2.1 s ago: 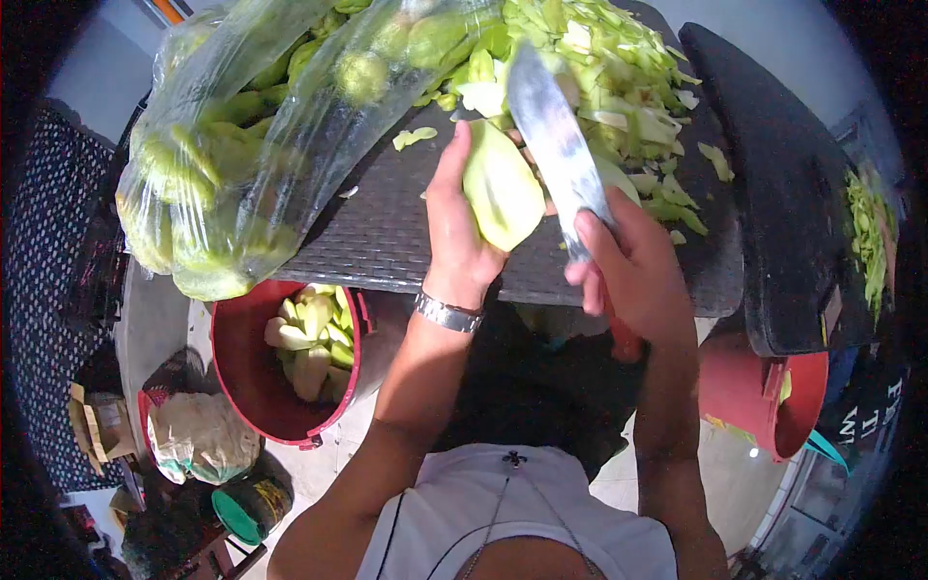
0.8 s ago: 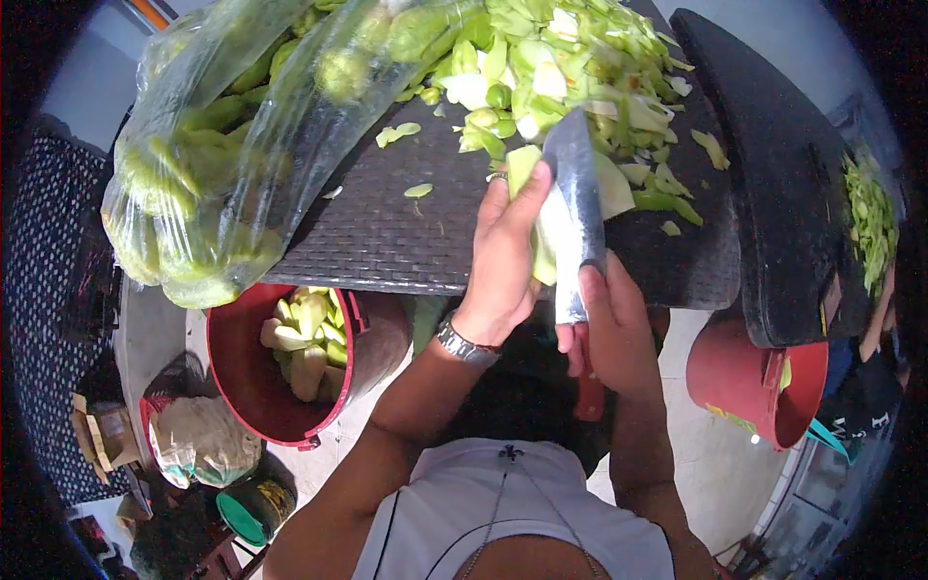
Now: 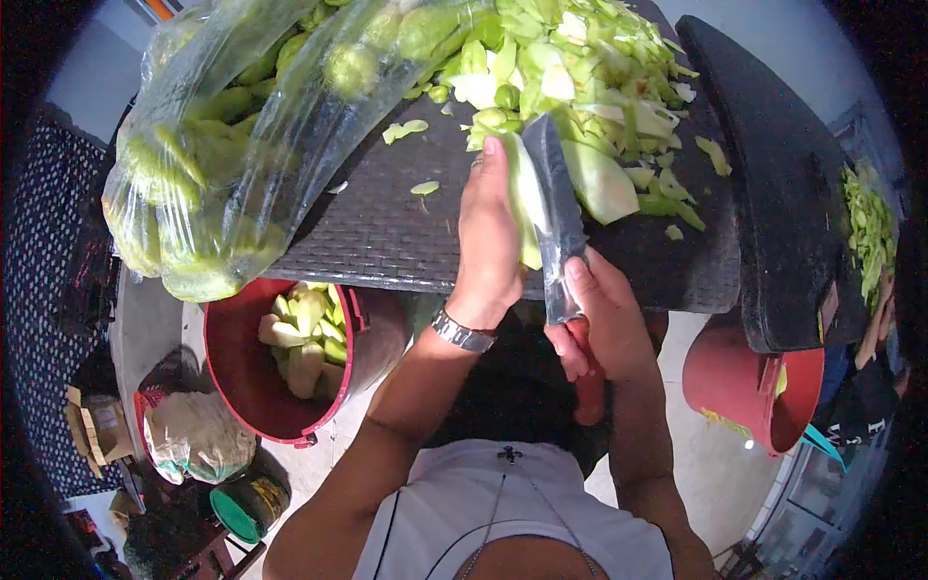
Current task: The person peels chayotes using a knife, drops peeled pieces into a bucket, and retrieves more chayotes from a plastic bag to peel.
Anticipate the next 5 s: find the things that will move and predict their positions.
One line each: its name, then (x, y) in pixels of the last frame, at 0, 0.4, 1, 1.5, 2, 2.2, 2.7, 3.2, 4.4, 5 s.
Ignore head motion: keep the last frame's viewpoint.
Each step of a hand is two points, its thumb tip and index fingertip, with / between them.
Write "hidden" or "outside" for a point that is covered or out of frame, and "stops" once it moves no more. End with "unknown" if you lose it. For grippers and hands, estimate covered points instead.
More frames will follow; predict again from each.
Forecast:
large knife with red handle: (561, 246) (619, 198) (682, 159) (674, 180) (670, 176) (666, 177) (680, 163) (635, 157) (572, 232) (553, 218)
peeled chayote half: (525, 200) (525, 200) (283, 354) hidden hidden hidden hidden hidden hidden hidden
left hand: (486, 142)/(539, 151) (474, 148)/(535, 145) (296, 356)/(297, 321) (362, 331)/(331, 305) (355, 336)/(341, 316) (357, 340)/(351, 324) (296, 327)/(304, 303) (330, 349)/(333, 312) (587, 161)/(601, 167) (600, 208)/(599, 212)
right hand: (572, 258)/(546, 280) (621, 217)/(599, 220) (690, 192)/(697, 194) (678, 209)/(691, 208) (666, 210)/(683, 204) (666, 215)/(683, 208) (653, 192)/(662, 195) (602, 208)/(632, 193) (584, 296)/(638, 176) (584, 253)/(606, 165)

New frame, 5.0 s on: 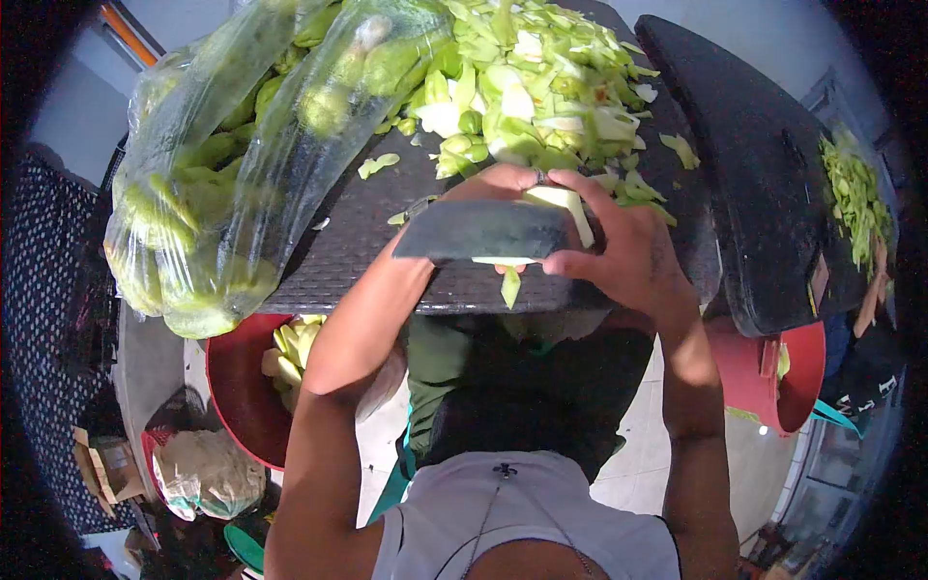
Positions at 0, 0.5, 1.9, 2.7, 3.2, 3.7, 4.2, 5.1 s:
large knife with red handle: (515, 233) (570, 90) (575, 287) (566, 274) (548, 237) (532, 159) (488, 234) (516, 174)
peeled chayote half: (558, 210) (476, 97) (500, 198) (533, 225) (495, 197) (453, 168) (464, 176) (496, 191)
left hand: (556, 218)/(562, 222) (393, 69)/(464, 61) (469, 150)/(511, 144) (500, 179)/(546, 178) (440, 162)/(477, 149) (392, 133)/(449, 122) (397, 150)/(458, 131) (456, 162)/(479, 148)
right hand: (546, 262)/(562, 176) (591, 120)/(600, 122) (581, 319)/(594, 258) (573, 289)/(583, 237) (570, 246)/(561, 256) (558, 210)/(561, 194) (513, 285)/(534, 216) (537, 213)/(540, 201)

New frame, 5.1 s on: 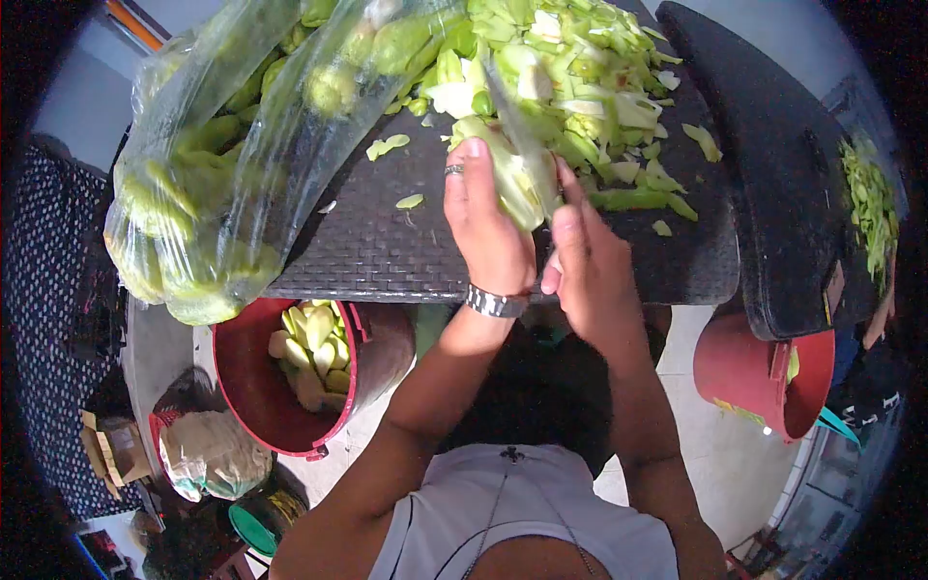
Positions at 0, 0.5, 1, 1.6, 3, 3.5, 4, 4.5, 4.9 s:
large knife with red handle: (532, 159) (491, 226) (495, 221) (496, 195) (568, 228) (560, 243) (563, 214) (572, 219) (577, 220)
peeled chayote half: (510, 177) (476, 164) (506, 183) (537, 206) (525, 200) (529, 194) (511, 177) (508, 169) (517, 177)
left hand: (468, 145)/(493, 131) (407, 132)/(469, 118) (441, 160)/(497, 139) (469, 193)/(524, 164) (490, 149)/(552, 151) (481, 146)/(531, 147) (466, 135)/(507, 130) (463, 125)/(496, 125) (476, 129)/(511, 134)
right hand: (554, 203)/(557, 189) (538, 262)/(554, 257) (521, 275)/(550, 259) (521, 249)/(568, 217) (582, 265)/(560, 275) (574, 262)/(553, 290) (585, 222)/(565, 262) (587, 248)/(569, 271) (586, 259)/(569, 271)

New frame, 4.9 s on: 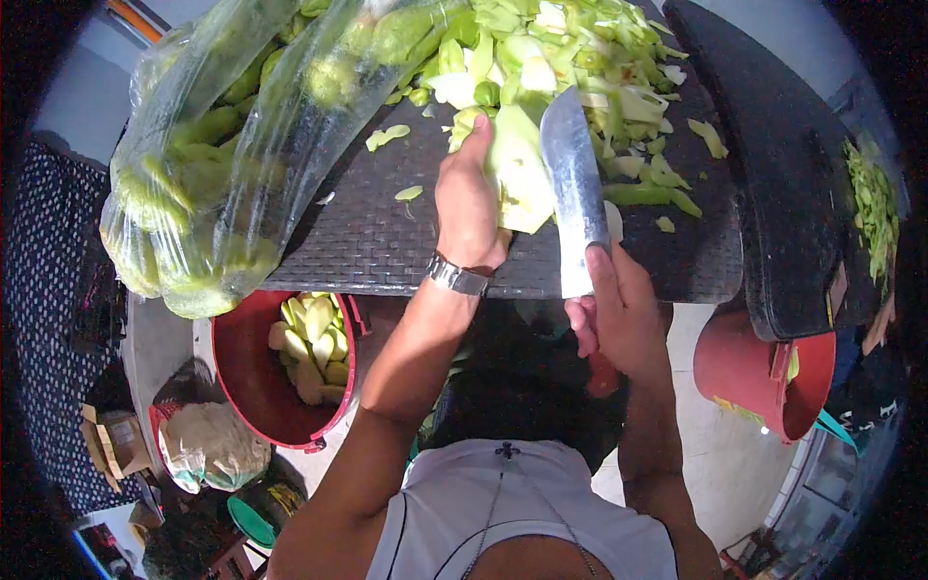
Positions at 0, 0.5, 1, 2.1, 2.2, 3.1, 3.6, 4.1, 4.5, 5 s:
large knife with red handle: (580, 215) (562, 235) (591, 214) (576, 245) (574, 241) (566, 253) (557, 228) (603, 124) (561, 98) (591, 75)
peeled chayote half: (519, 170) (532, 182) (534, 182) (502, 156) (519, 170) (533, 173) (520, 172) (358, 271) (264, 373) hidden
left hand: (478, 120)/(514, 125) (487, 137)/(541, 142) (488, 138)/(540, 147) (467, 111)/(502, 112) (480, 121)/(514, 124) (492, 124)/(527, 130) (478, 122)/(528, 129) (317, 239)/(381, 219) (257, 343)/(248, 331) (282, 50)/(262, 58)
right hand: (589, 255)/(571, 267) (574, 254)/(551, 281) (621, 233)/(596, 264) (590, 282)/(574, 301) (585, 279)/(570, 296) (576, 283)/(559, 308) (585, 253)/(578, 296) (611, 184)/(640, 169) (553, 165)/(596, 120) (605, 133)/(627, 113)

